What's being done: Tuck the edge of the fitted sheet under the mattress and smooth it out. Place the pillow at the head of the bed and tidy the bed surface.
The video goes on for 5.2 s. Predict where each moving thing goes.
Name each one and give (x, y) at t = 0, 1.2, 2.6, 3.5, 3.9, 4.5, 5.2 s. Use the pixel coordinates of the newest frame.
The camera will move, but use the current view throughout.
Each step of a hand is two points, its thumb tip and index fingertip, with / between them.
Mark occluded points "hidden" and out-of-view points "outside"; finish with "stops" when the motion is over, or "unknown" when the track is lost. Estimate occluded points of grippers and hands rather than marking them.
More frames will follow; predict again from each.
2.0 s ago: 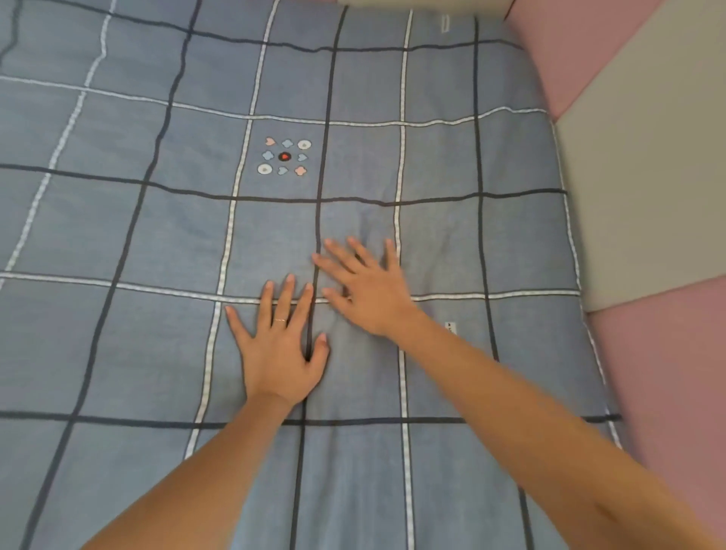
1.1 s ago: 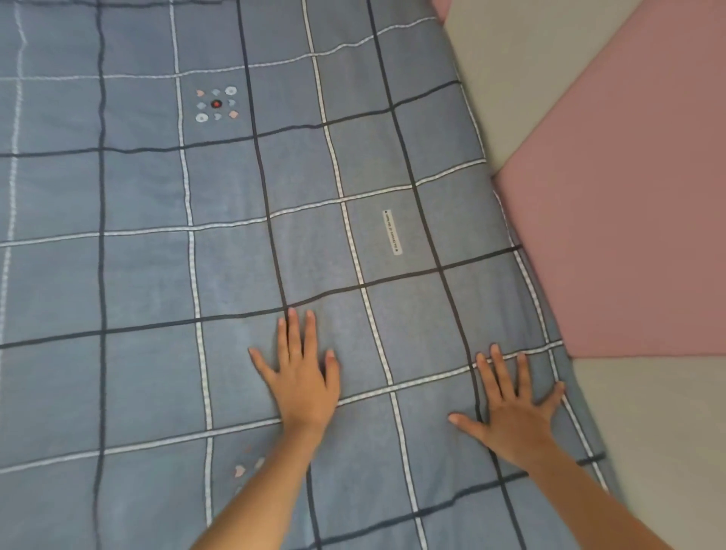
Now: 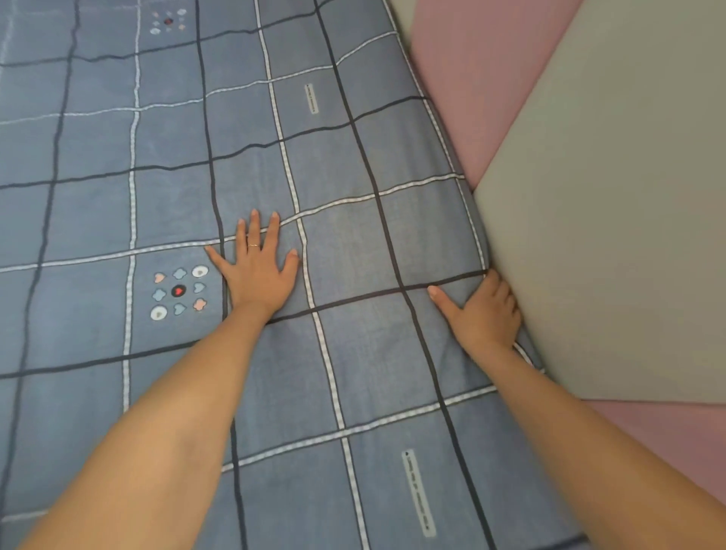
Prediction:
blue checked fitted sheet on mattress: (261, 272) (247, 478) outside stops
left hand: (291, 249)/(273, 215) outside outside unknown
right hand: (430, 289)/(492, 273) outside outside unknown

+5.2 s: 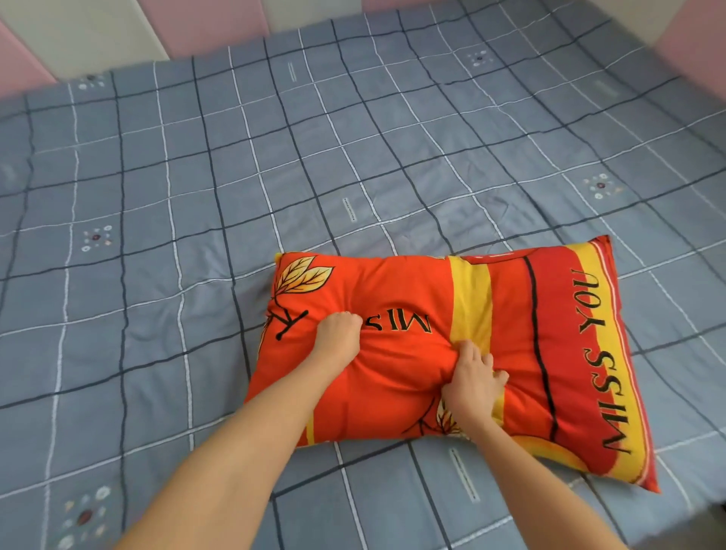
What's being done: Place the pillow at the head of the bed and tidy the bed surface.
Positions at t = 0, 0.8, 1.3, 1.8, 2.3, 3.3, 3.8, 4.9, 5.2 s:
red and yellow pillow: (448, 346) (4, 360) outside (56, 227) stops
blue checked fitted sheet on mattress: (363, 227) (363, 227) (363, 227) (363, 227) (363, 227) (223, 341) (251, 356) (143, 452) (181, 426)
left hand: (342, 328)/(351, 326) outside outside outside (65, 422)/outside (60, 409)/(15, 401) (104, 433)/(79, 412) outside outside
right hand: (462, 381)/(461, 350) outside outside (39, 304)/(50, 307) (28, 274)/(58, 281) (125, 392)/(121, 369) (231, 376)/(224, 361) (108, 452)/(120, 430) outside

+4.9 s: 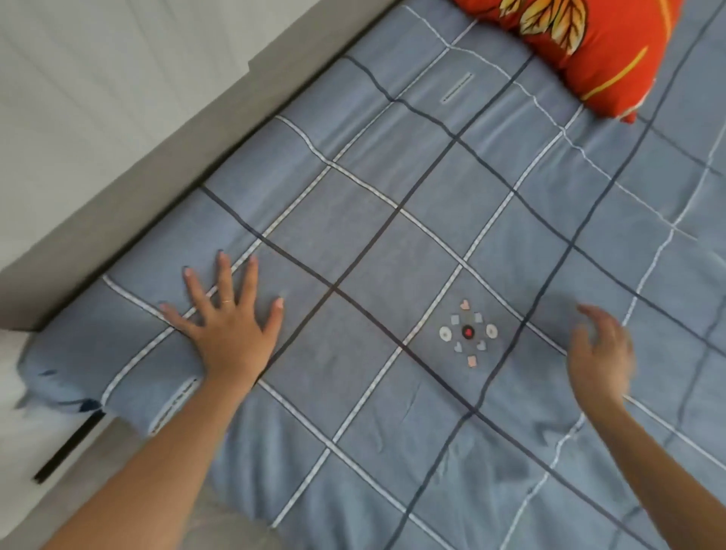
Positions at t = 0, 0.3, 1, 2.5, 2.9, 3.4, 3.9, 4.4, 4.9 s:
blue checked fitted sheet on mattress: (431, 284) (586, 411) (566, 529) (230, 521) outside (254, 523) (324, 437) (385, 494) outside
left hand: (278, 303)/(252, 263) (310, 320)/(286, 280) (278, 537)/(231, 493) (83, 324)/(110, 319) (68, 300)/(81, 279) (97, 350)/(129, 336) (192, 385)/(205, 399) (209, 427)/(208, 437) outside
right hand: (590, 327)/(581, 308) (406, 480)/(430, 417) outside unknown

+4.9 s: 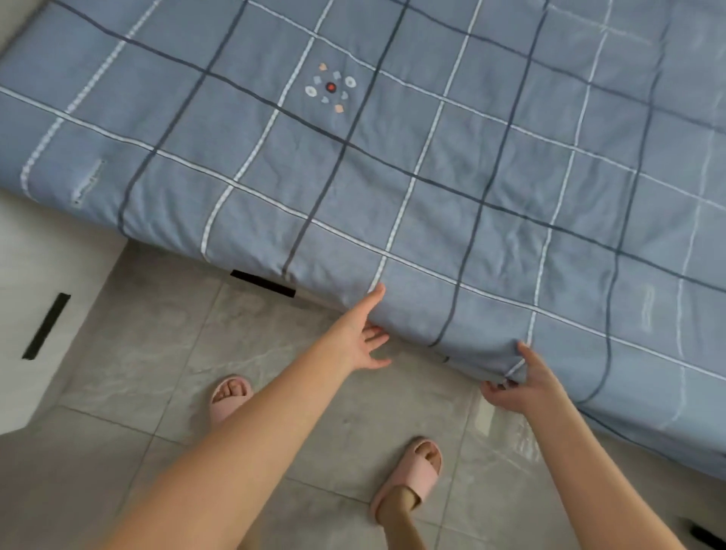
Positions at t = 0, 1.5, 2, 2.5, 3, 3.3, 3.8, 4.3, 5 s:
blue checked fitted sheet on mattress: (420, 181) (491, 221) (497, 215) (489, 204) (501, 204) (548, 222) (548, 222) outside outside
left hand: (390, 284)/(388, 315) (432, 284)/(440, 298) (434, 282)/(439, 272) (463, 296)/(458, 308) (489, 360)/(488, 387) (465, 288)/(462, 257) (604, 438)/(558, 400) outside/(709, 425) outside
right hand: (509, 327)/(502, 349) (552, 346)/(531, 351) (607, 361)/(579, 317) (635, 345)/(617, 336) (624, 387)/(646, 418) (555, 364)/(550, 330) outside outside outside

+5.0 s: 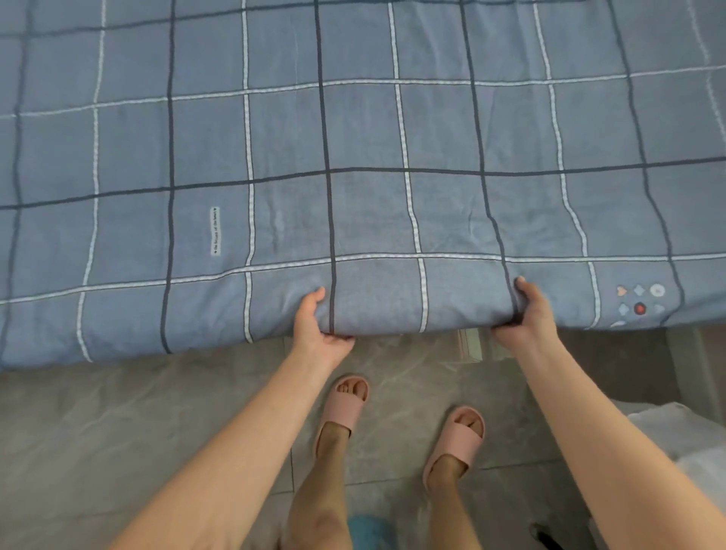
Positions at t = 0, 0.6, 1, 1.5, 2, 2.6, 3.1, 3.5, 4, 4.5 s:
blue checked fitted sheet on mattress: (363, 176) (367, 191) (373, 190) (371, 191) (377, 192) (420, 171) (605, 180) (642, 188) (687, 172) (673, 175)
left hand: (334, 285)/(343, 292) (311, 261)/(322, 271) (322, 268)/(344, 270) (326, 252)/(333, 239) (341, 294)/(339, 304) (352, 322)/(357, 340) (651, 312)/(634, 325) (676, 269)/(664, 292) outside/(701, 220) (679, 276)/(649, 283)
right hand: (506, 274)/(502, 274) (538, 217)/(518, 196) (526, 262)/(508, 245) (537, 239)/(510, 216) (548, 275)/(535, 279) (556, 287)/(550, 275) outside outside outside outside

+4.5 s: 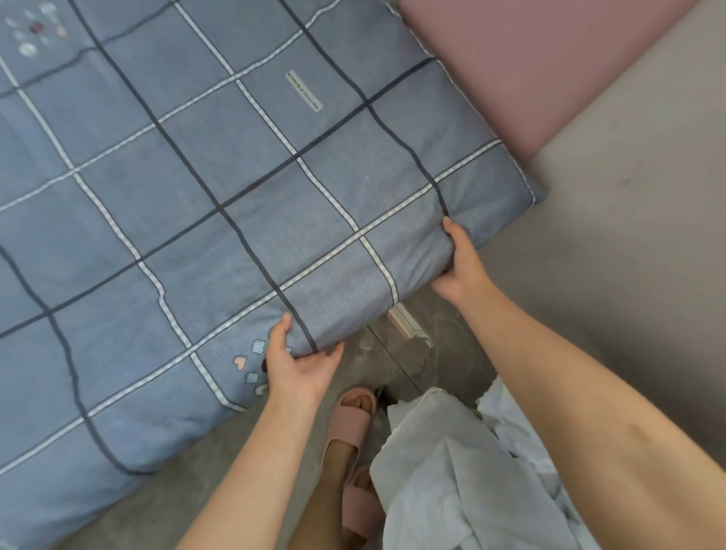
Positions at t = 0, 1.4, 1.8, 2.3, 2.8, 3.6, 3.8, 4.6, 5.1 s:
blue checked fitted sheet on mattress: (238, 210) (231, 186) (216, 179) (204, 182) (192, 184) (176, 212) (214, 242) stops
left hand: (299, 310)/(307, 313) (356, 350)/(378, 354) (284, 266)/(263, 233) (292, 279)/(276, 239) (290, 281)/(276, 240) (163, 311)/(143, 286) (280, 349)/(267, 305) outside/(74, 522) outside
right hand: (436, 219)/(424, 225) (520, 189)/(549, 186) (420, 174)/(444, 135) (455, 159)/(482, 163) (489, 164)/(506, 169) (481, 186)/(518, 186) (344, 265)/(337, 222) outside outside

